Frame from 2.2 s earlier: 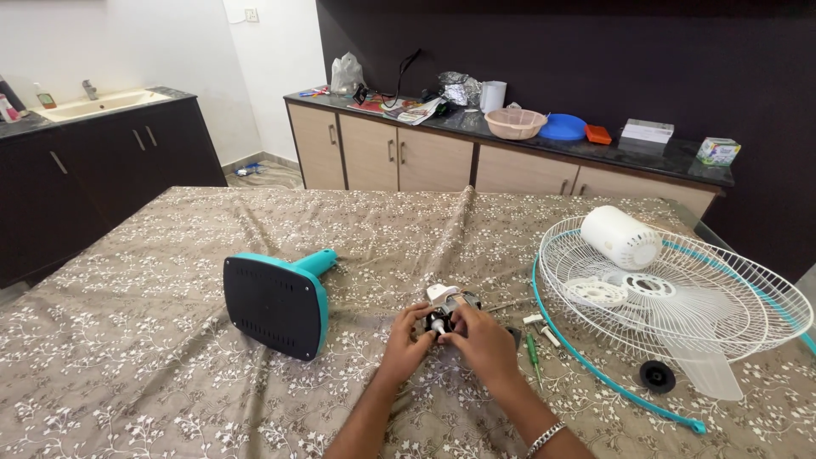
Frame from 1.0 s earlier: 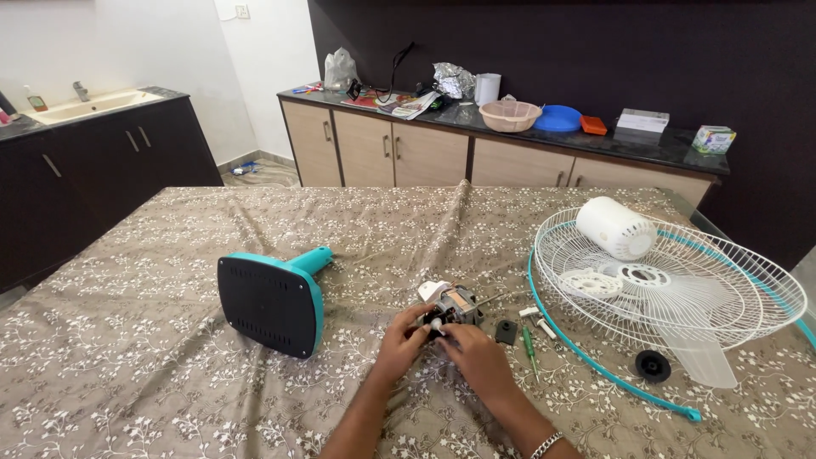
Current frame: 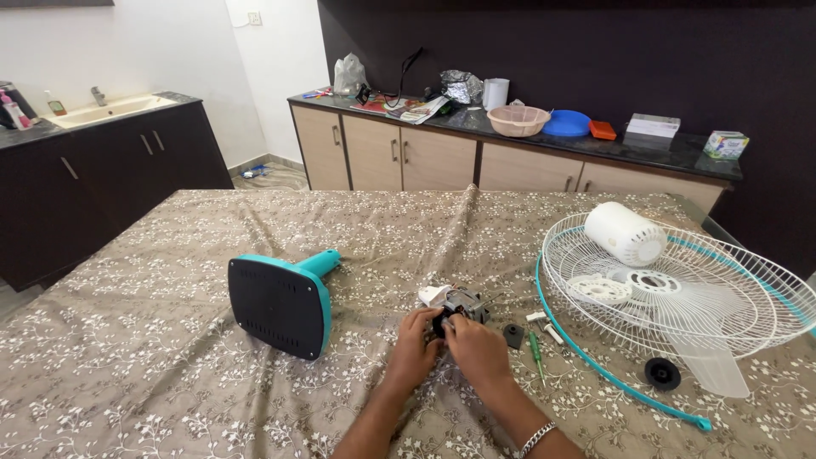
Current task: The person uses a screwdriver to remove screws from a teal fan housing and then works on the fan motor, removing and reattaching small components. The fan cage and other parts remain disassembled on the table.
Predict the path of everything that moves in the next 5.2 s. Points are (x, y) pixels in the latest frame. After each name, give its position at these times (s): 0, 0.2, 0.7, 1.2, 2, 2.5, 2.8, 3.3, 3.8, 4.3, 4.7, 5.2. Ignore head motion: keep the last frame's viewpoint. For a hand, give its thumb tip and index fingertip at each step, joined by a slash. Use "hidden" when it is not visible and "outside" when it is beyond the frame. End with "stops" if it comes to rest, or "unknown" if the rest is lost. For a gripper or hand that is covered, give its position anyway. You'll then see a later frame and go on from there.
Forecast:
small black gearbox cover: (513, 335) (513, 335) (512, 334) (511, 332) (446, 320) (439, 326) (438, 324) (437, 320) (437, 321) (433, 320) (432, 323) (441, 319)
left hand: (440, 342)/(439, 313) (439, 343)/(438, 312) (448, 340)/(435, 312) (442, 329)/(434, 313) (429, 314)/(434, 310) (439, 336)/(435, 322) (432, 332)/(431, 324) (432, 330)/(429, 325) (438, 336)/(435, 310) (434, 332)/(433, 315) (437, 330)/(428, 311) (448, 326)/(442, 312)
right hand: (446, 325)/(456, 330) (444, 322)/(450, 331) (455, 324)/(461, 331) (504, 340)/(510, 314) (460, 330)/(452, 324) (447, 322)/(442, 318) (451, 321)/(441, 316) (449, 338)/(455, 322) (446, 338)/(450, 317) (449, 332)/(455, 320) (522, 309)/(526, 308) (536, 332)/(538, 332)

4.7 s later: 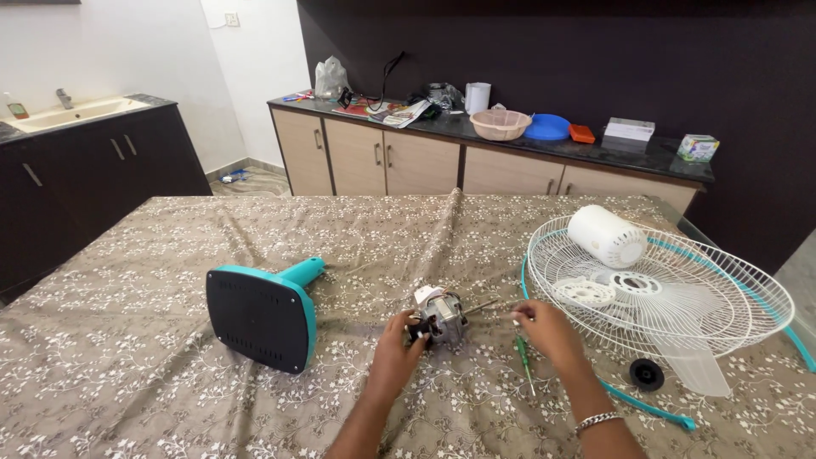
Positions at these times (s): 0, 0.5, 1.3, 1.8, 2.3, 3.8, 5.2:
small metal screw: hidden hidden hidden (470, 322) (440, 323) (439, 322) hidden
right hand: (509, 313)/(513, 312) (523, 336)/(524, 336) (528, 345)/(531, 350) (471, 323)/(476, 321) (449, 325)/(444, 318) (447, 325)/(444, 322) (506, 355)/(517, 343)

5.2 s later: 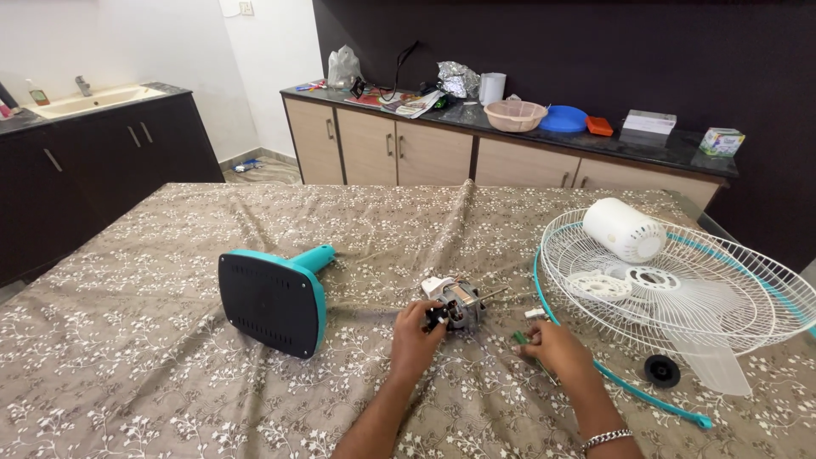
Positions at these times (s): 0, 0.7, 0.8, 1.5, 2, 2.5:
green-handled screwdriver: (527, 342) (456, 335) (458, 336) (474, 331) stops
right hand: (517, 349)/(529, 337) (457, 343)/(458, 335) (461, 348)/(462, 334) (469, 336)/(471, 324) stops

